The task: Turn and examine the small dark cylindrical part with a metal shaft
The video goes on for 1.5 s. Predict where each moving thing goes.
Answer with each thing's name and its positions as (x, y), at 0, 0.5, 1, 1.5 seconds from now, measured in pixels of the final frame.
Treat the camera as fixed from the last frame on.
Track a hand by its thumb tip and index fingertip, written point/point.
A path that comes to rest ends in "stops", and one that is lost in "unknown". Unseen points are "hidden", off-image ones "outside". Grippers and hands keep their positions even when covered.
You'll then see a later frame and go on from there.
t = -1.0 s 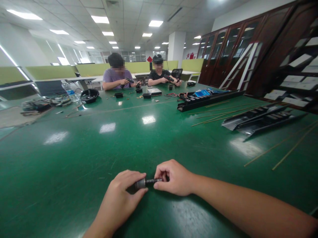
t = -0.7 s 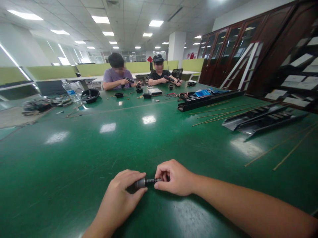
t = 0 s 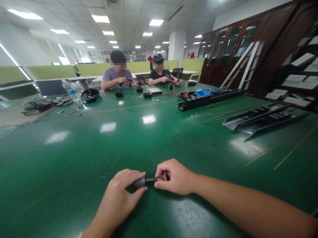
dark cylindrical part with metal shaft: (142, 182) (140, 182) (139, 181) (136, 180)

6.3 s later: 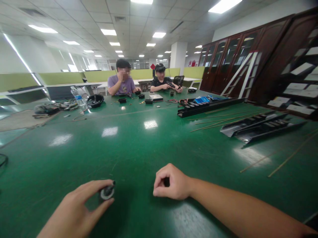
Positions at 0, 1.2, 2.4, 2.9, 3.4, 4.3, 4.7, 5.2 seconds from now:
right hand: (155, 197)/(156, 192) (152, 198)/(148, 184) (153, 196)/(152, 187) (153, 193)/(153, 188) stops

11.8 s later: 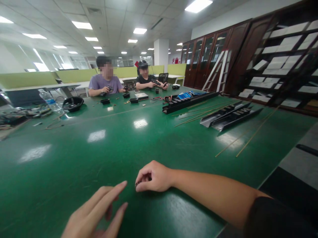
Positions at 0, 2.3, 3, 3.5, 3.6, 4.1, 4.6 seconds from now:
dark cylindrical part with metal shaft: hidden hidden hidden hidden (117, 181) (129, 180) (132, 181)
right hand: (136, 193)/(136, 188) (140, 203)/(136, 195) (139, 204)/(136, 195) (138, 187)/(135, 178) (139, 180)/(135, 168) (142, 183)/(136, 173) (141, 184)/(137, 178)

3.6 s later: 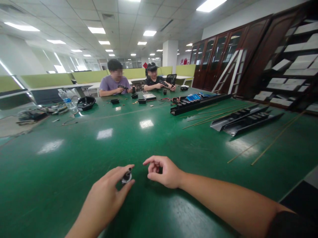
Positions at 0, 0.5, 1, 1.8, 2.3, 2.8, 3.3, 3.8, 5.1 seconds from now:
dark cylindrical part with metal shaft: (127, 177) (137, 177) (140, 179) (141, 181) (141, 181) (139, 181) (139, 181) (138, 181) (136, 180)
small black coil spring: hidden (143, 175) (147, 176) stops
left hand: (130, 183)/(131, 170) (139, 180)/(139, 173) (142, 184)/(144, 173) (143, 184)/(144, 178) (142, 184)/(143, 177) (141, 185)/(142, 177) (141, 185)/(142, 177) (140, 184)/(141, 176) (138, 184)/(139, 176)
right hand: (147, 179)/(143, 167) (150, 182)/(144, 172) (149, 183)/(145, 177) (148, 184)/(146, 180) (148, 185)/(147, 180) stops

